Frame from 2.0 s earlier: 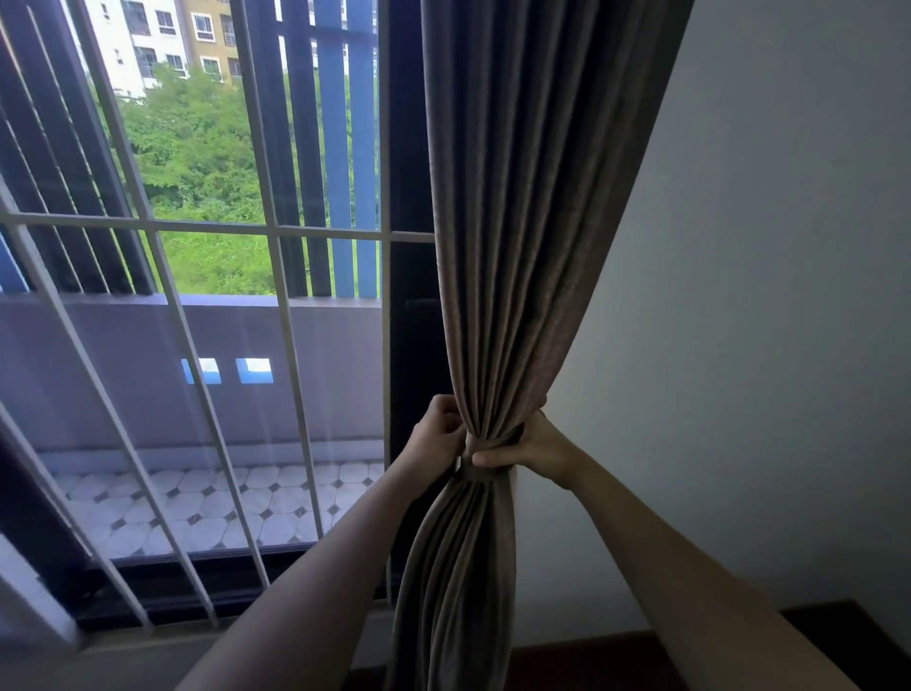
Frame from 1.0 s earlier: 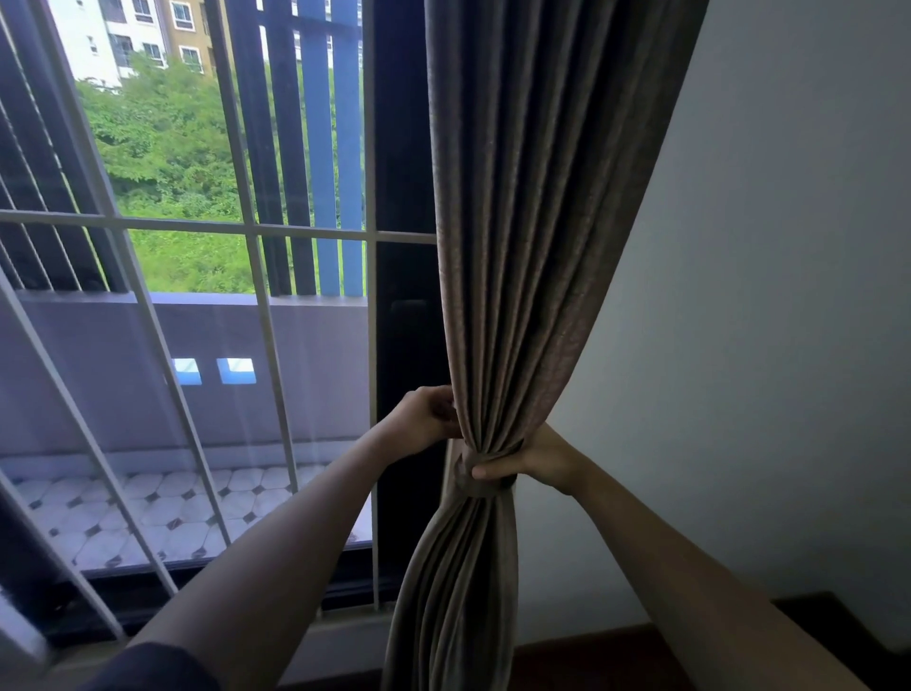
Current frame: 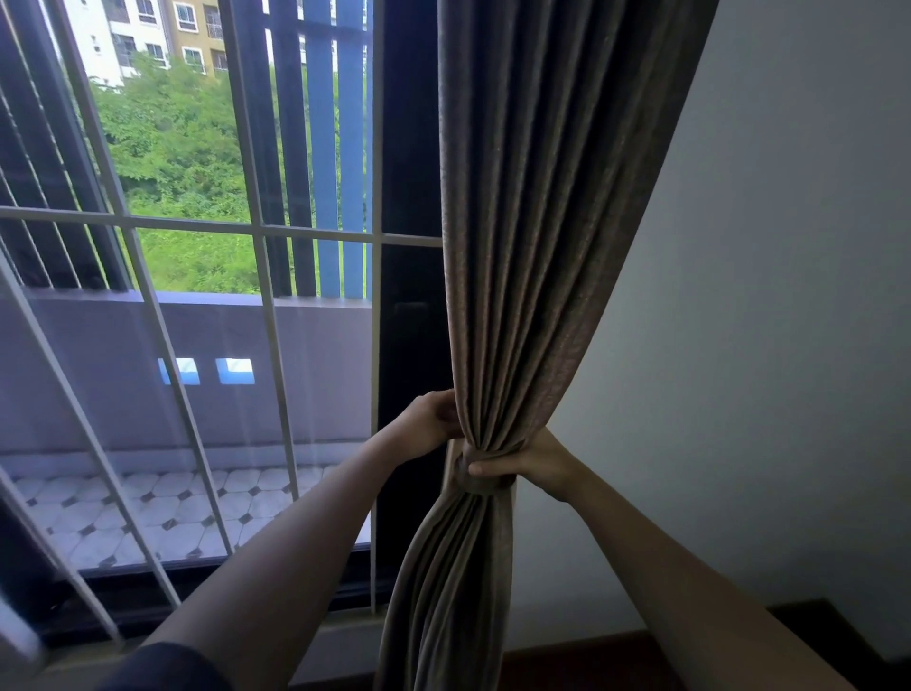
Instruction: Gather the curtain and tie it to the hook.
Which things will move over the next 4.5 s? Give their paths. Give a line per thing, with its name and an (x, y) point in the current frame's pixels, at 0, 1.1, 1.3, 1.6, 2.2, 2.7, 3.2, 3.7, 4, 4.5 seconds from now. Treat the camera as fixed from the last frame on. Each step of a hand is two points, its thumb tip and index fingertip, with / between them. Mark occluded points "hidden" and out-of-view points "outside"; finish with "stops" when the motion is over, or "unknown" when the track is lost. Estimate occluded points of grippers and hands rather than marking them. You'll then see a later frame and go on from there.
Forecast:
brown pleated curtain: (515, 313) (515, 315) (515, 314) (515, 315) (518, 313) (507, 312) (503, 313) (499, 317) (493, 319) (492, 320)
brown fabric tieback strap: (481, 480) (481, 472) (479, 469) (480, 470) (478, 469) (461, 458) (454, 459) (412, 441) (419, 449) (467, 479)
left hand: (457, 424)/(468, 413) (463, 425)/(461, 424) (459, 422)/(458, 418) (462, 428)/(472, 425) (455, 445)/(464, 427) (427, 409)/(427, 409) (438, 428)/(414, 436) (396, 457)/(390, 458) (395, 477)/(381, 498) (475, 516)/(466, 542)
right hand: (471, 471)/(468, 432) (474, 458)/(473, 416) (469, 455)/(469, 415) (468, 454)/(469, 416) (470, 454)/(473, 407) (464, 449)/(474, 401) (464, 453)/(471, 406) (438, 431)/(494, 377) (452, 394)/(503, 358) (443, 427)/(490, 373)

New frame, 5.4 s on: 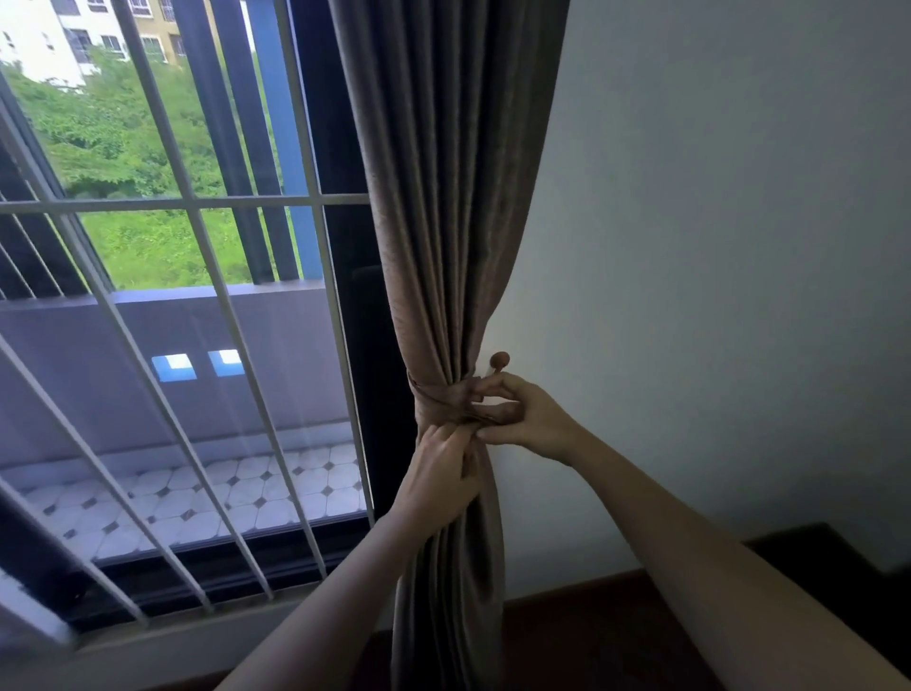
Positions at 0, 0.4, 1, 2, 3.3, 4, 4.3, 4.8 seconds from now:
brown pleated curtain: (444, 278) (443, 276) (416, 278) (429, 280) (430, 302) (437, 315) (442, 316) (451, 318)
left hand: (463, 460)/(482, 431) (469, 401)/(416, 370) (426, 378)/(406, 369) (442, 380)/(412, 365) (387, 484)/(395, 477) (419, 498)/(410, 499) (381, 506)/(376, 505) (442, 510)/(422, 443)
right hand: (486, 439)/(476, 398) (488, 404)/(471, 383) (496, 434)/(502, 436) (499, 381)/(508, 377) (438, 470)/(455, 443) (454, 482)/(465, 485) (497, 479)/(508, 476) (495, 461)/(498, 432)

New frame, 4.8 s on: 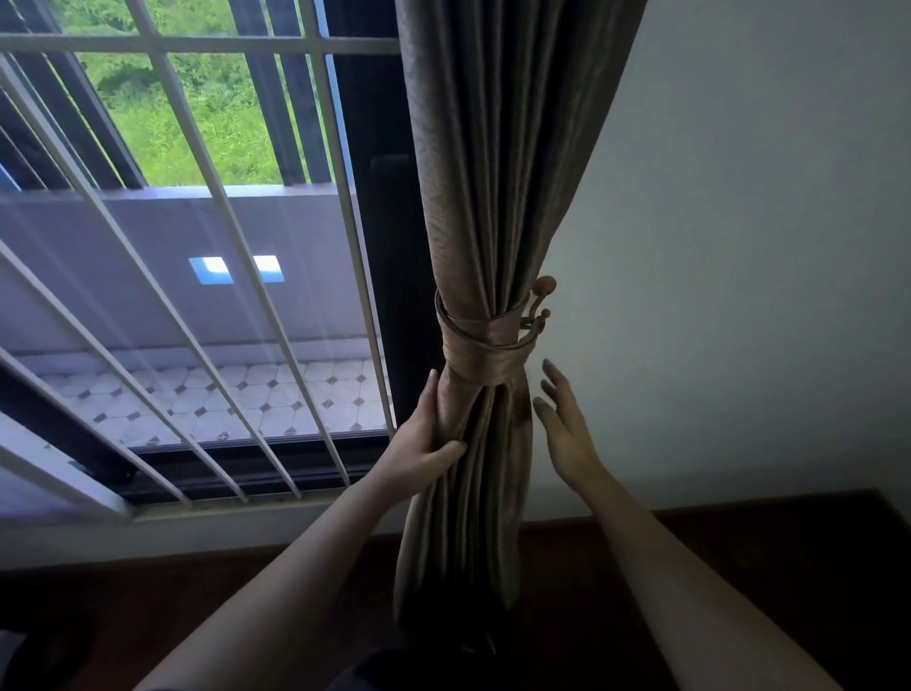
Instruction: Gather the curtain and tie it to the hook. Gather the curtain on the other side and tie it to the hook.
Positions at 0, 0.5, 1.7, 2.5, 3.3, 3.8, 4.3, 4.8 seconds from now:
brown pleated curtain: (488, 228) (480, 231) (470, 241) hidden hidden hidden hidden hidden
left hand: (461, 449)/(444, 374) (459, 429)/(459, 381) (68, 411)/(47, 373) outside unknown
right hand: (525, 401)/(531, 369) (484, 395)/(480, 372) (118, 410)/(180, 343) outside outside outside unknown

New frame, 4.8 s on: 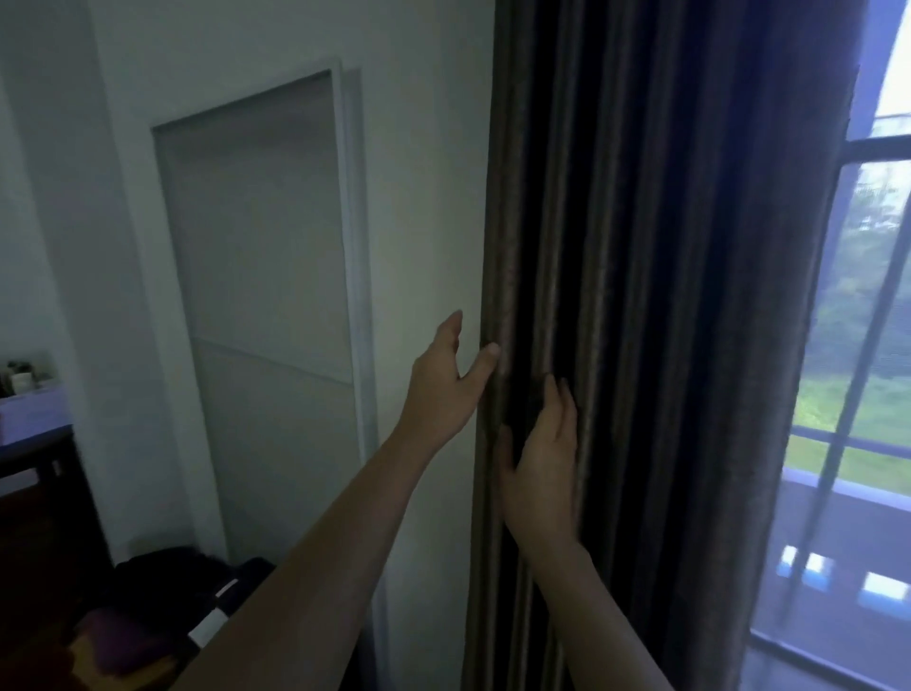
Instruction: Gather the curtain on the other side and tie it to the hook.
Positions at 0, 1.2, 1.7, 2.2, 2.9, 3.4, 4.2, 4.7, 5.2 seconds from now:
brown pleated curtain: (641, 335) (631, 439) (631, 464) (609, 478) (620, 478) (615, 480) (636, 479) (624, 474) (625, 475)
left hand: (497, 348)/(455, 309) (503, 493)/(522, 489) (531, 519)/(538, 524) (519, 485)/(494, 516) (521, 488)/(499, 505) (536, 501)/(511, 520) (555, 515)/(546, 531) (549, 506)/(543, 513) (551, 508)/(534, 524)
right hand: (510, 428)/(553, 374) (514, 604)/(529, 561) (506, 604)/(516, 557) (540, 568)/(580, 538) (511, 617)/(525, 573) (533, 602)/(549, 551) (531, 620)/(523, 599) (596, 535)/(627, 504) (551, 616)/(556, 571)

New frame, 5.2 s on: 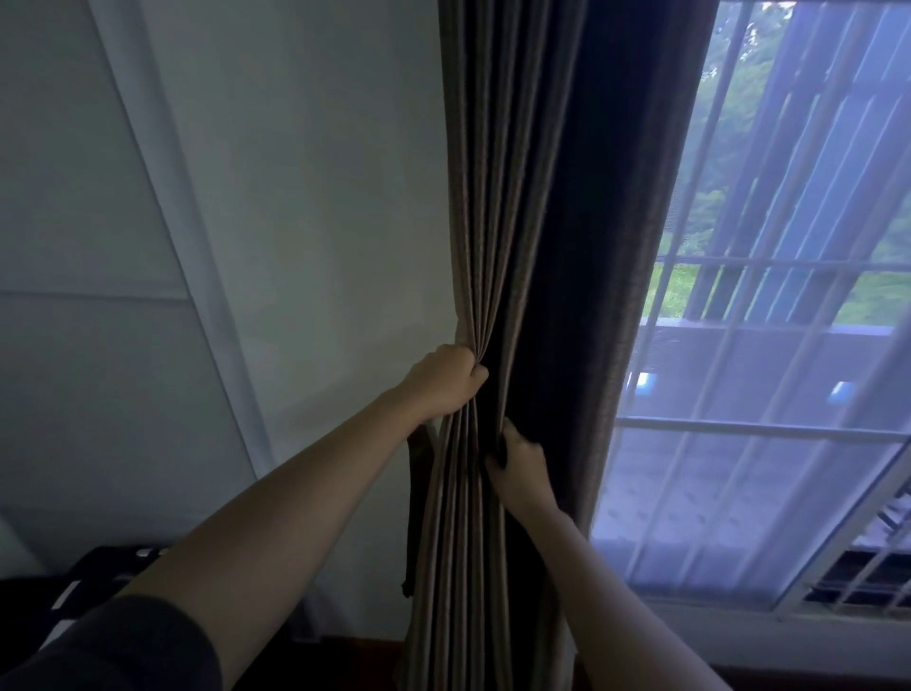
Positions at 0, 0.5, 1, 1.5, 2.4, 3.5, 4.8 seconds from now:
brown pleated curtain: (534, 321) (545, 317) (527, 312) (506, 309) (509, 305) (505, 306) (522, 297)
left hand: (481, 365)/(469, 383) (512, 370)/(482, 387) (484, 375)/(463, 391) (498, 373)/(478, 385) (500, 381)/(483, 389) (476, 369)/(475, 369) (519, 370)/(510, 344)
right hand: (490, 455)/(484, 420) (476, 465)/(470, 422) (579, 392)/(597, 337) (510, 460)/(490, 414) (504, 399)/(494, 386) (499, 386)/(503, 377) (463, 442)/(480, 409)

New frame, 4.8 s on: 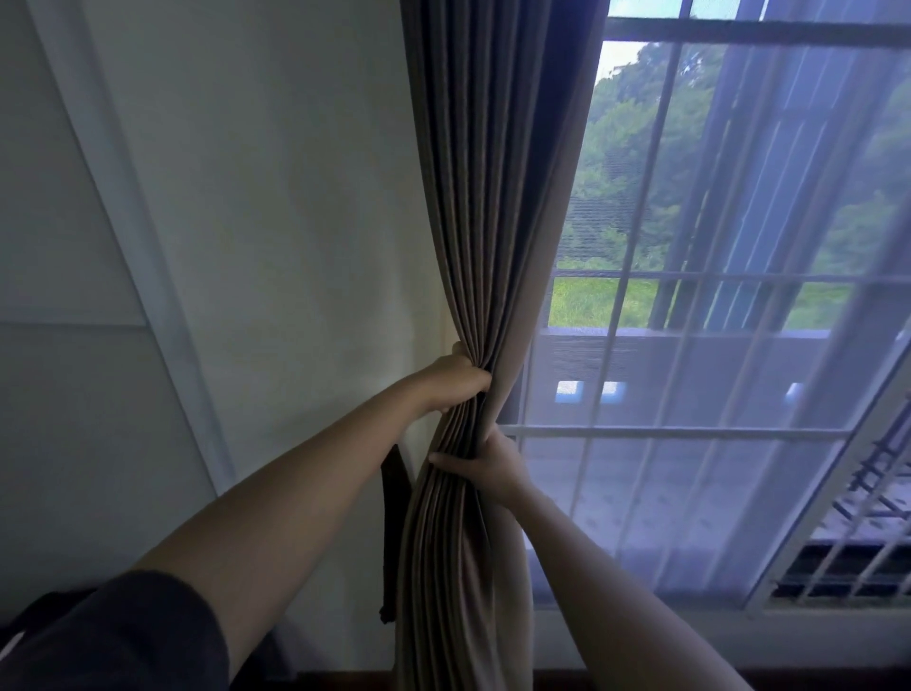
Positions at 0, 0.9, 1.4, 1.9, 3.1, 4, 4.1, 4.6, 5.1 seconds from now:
brown pleated curtain: (487, 313) (469, 314) (375, 321) (329, 331) (433, 328) (475, 314) (485, 312) (467, 317) (461, 316)
brown fabric tieback strap: (393, 524) (393, 524) (392, 506) (391, 495) (543, 462) (563, 444) (550, 451) (483, 468) (444, 454)
left hand: (486, 385)/(478, 360) (480, 377)/(453, 360) (390, 351)/(363, 358) (346, 351)/(317, 362) (444, 356)/(424, 358) (481, 352)/(454, 352) (490, 352)/(460, 350) (473, 353)/(458, 351) (473, 344)/(457, 343)
right hand: (434, 459)/(450, 425) (428, 454)/(449, 436) (439, 430)/(432, 423) (382, 498)/(378, 496) (518, 443)/(539, 451) (536, 434)/(529, 426) (541, 440)/(520, 428) (463, 534)/(455, 448) (392, 505)/(423, 438)

